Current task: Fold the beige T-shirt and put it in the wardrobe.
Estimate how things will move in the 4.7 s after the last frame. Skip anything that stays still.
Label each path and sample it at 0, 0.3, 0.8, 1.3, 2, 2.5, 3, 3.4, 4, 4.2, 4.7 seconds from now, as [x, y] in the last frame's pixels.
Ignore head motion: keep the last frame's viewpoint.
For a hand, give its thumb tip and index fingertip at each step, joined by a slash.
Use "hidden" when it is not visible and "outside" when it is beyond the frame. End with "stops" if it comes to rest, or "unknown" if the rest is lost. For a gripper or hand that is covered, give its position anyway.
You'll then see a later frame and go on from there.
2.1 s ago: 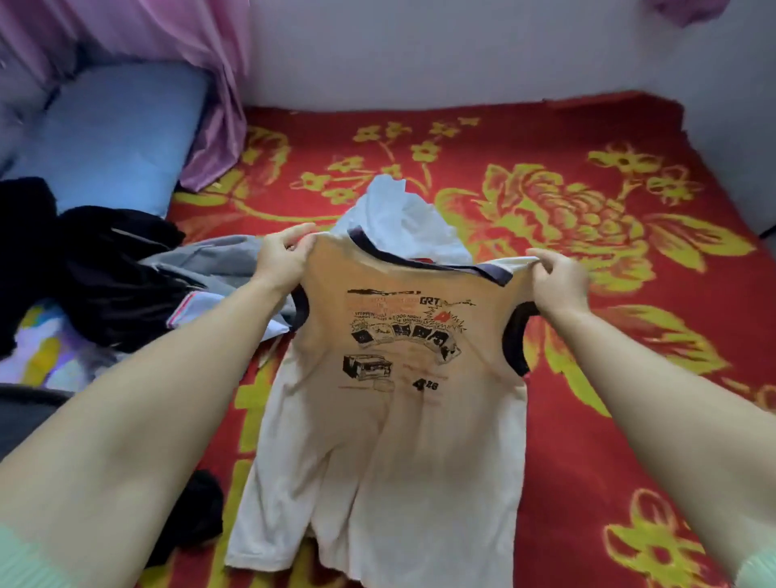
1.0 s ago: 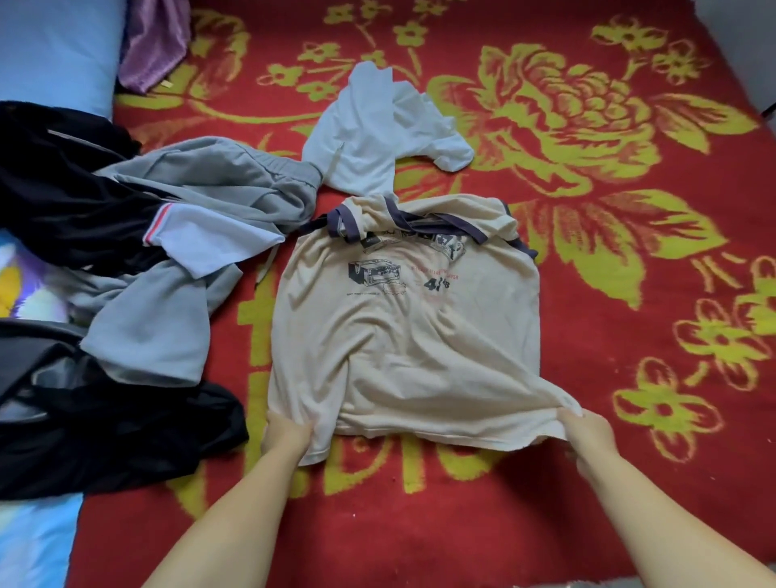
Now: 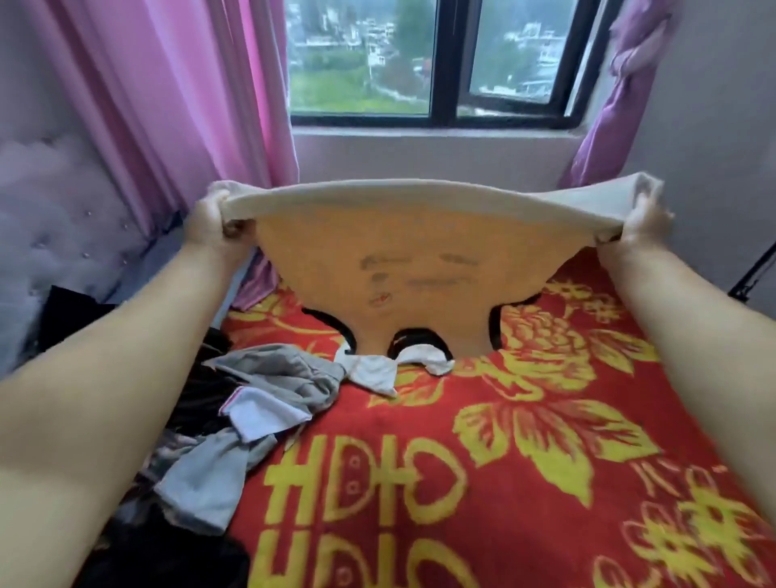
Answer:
beige sleeveless T-shirt with dark trim: [424, 255] [449, 301] outside outside [451, 508] [444, 508] [441, 508] [431, 499] [371, 510] [373, 513] [379, 515]
left hand: [231, 195]/[229, 194] [215, 270]/[211, 271] outside outside [313, 435]/[319, 433] [332, 585]/outside outside [314, 584]/outside outside/[316, 585] [309, 565]/[287, 549] [359, 456]/[353, 437]
right hand: [630, 177]/[614, 185] [672, 235]/[670, 240] outside outside [562, 422]/[563, 422] [568, 563]/[592, 572] [581, 587]/[582, 582] [520, 497]/[520, 488] outside/[333, 578] [398, 509]/[395, 508] [422, 443]/[421, 444]

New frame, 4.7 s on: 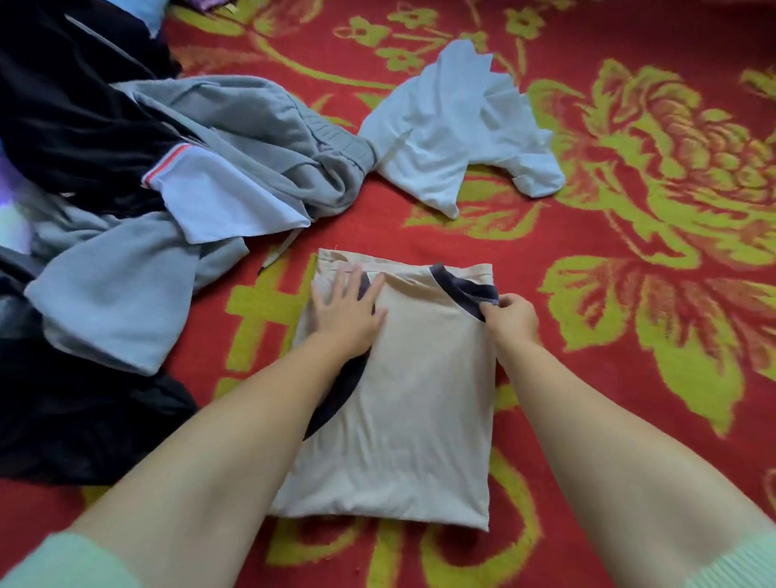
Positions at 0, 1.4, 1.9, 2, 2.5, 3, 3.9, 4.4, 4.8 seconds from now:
beige sleeveless T-shirt with dark trim: [400, 390] [406, 432] [393, 389] [393, 385] [392, 377] [349, 529] hidden hidden hidden
left hand: [383, 306]/[376, 274] [303, 432]/[303, 439] [364, 443]/[361, 379] [349, 463]/[372, 398] [321, 439]/[361, 387] [267, 528]/[301, 502] unknown
right hand: [487, 308]/[483, 308] [506, 444]/[503, 439] [464, 449]/[452, 391] [468, 466]/[440, 398] [460, 430]/[433, 385] [458, 494]/[400, 451] unknown

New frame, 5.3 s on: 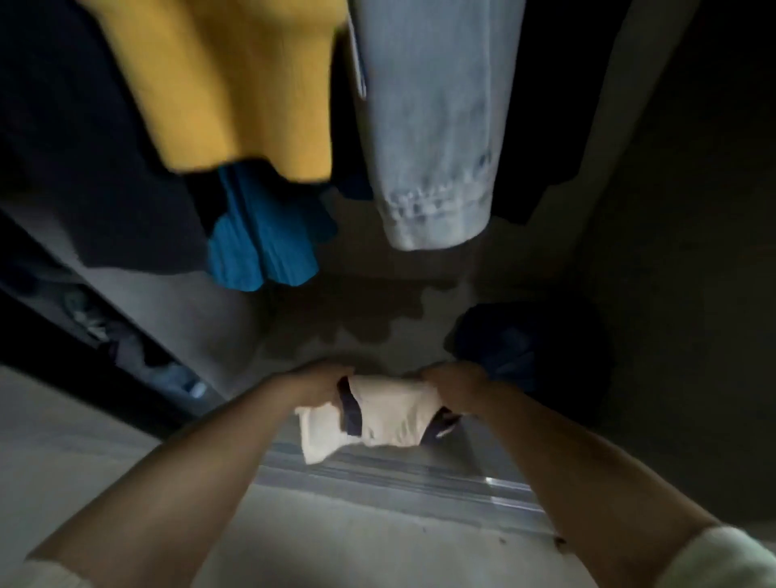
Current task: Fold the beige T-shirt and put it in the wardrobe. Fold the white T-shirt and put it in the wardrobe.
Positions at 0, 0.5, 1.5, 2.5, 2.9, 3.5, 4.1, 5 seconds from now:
beige sleeveless T-shirt with dark trim: [386, 410] [402, 357] [402, 334] hidden hidden hidden hidden hidden
left hand: [347, 377]/[354, 387] [362, 378]/[373, 366] [441, 374]/[443, 357] unknown
right hand: [435, 390]/[419, 372] [436, 377]/[427, 354] [475, 371]/[485, 350] unknown

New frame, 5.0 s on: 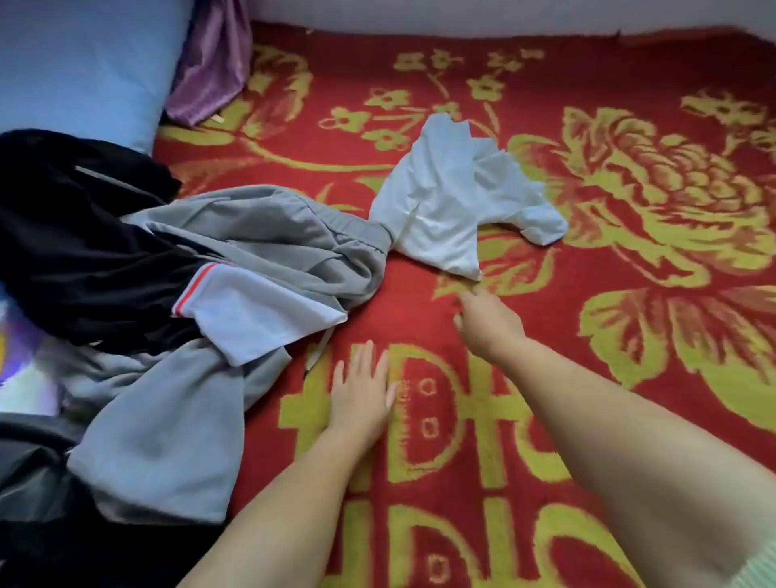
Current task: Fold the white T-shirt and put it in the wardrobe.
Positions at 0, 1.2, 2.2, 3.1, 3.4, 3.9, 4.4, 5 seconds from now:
white sleeveless T-shirt: [455, 192] [471, 358] [479, 519] outside outside [533, 412] [555, 290] [536, 5]
left hand: [393, 380]/[384, 348] [426, 437]/[429, 446] [486, 582]/[441, 536] outside unknown
right hand: [457, 308]/[460, 304] [449, 528]/[435, 548] outside outside unknown

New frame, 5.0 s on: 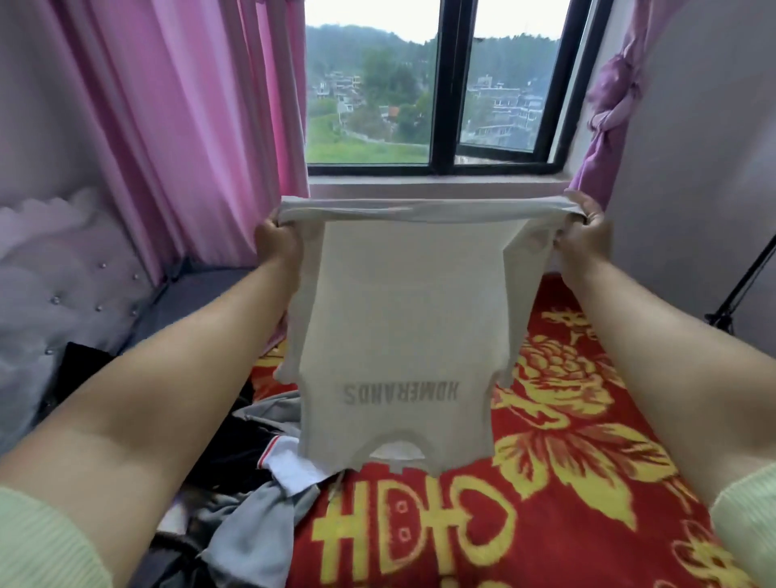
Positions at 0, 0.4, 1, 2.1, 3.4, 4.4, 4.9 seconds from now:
white sleeveless T-shirt: [406, 327] [447, 314] outside [461, 499] [473, 549] [468, 554] [455, 545]
left hand: [288, 221]/[295, 217] [293, 269]/[292, 275] outside [339, 446]/[339, 452] outside outside [522, 579]/[517, 567]
right hand: [571, 224]/[560, 193] [632, 241]/[618, 232] outside [545, 423]/[542, 428] outside [534, 461]/[543, 465] [486, 447]/[489, 447]

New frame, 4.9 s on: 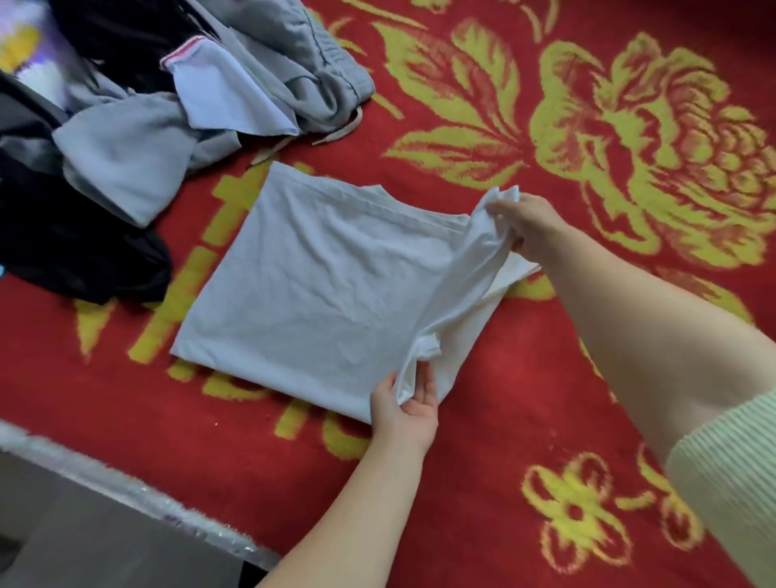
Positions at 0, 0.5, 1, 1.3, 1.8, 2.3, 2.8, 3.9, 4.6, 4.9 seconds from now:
white sleeveless T-shirt: [346, 291] [276, 283] [284, 264] [289, 264] [289, 270] [296, 286] [286, 333] [311, 296] [123, 403] outside
left hand: [406, 368]/[410, 354] [214, 323]/[216, 305] [297, 276]/[302, 277] [318, 276]/[328, 275] [243, 281]/[238, 265] [210, 324]/[207, 332] [199, 367]/[198, 366] [249, 336]/[285, 312] [9, 392]/[83, 328] outside
right hand: [484, 208]/[488, 208] [283, 159]/[284, 157] [414, 244]/[414, 248] [373, 238]/[374, 243] [381, 259]/[397, 252] [350, 379]/[351, 379] [374, 391]/[377, 378] [373, 356]/[356, 307] [260, 367]/[191, 329] outside

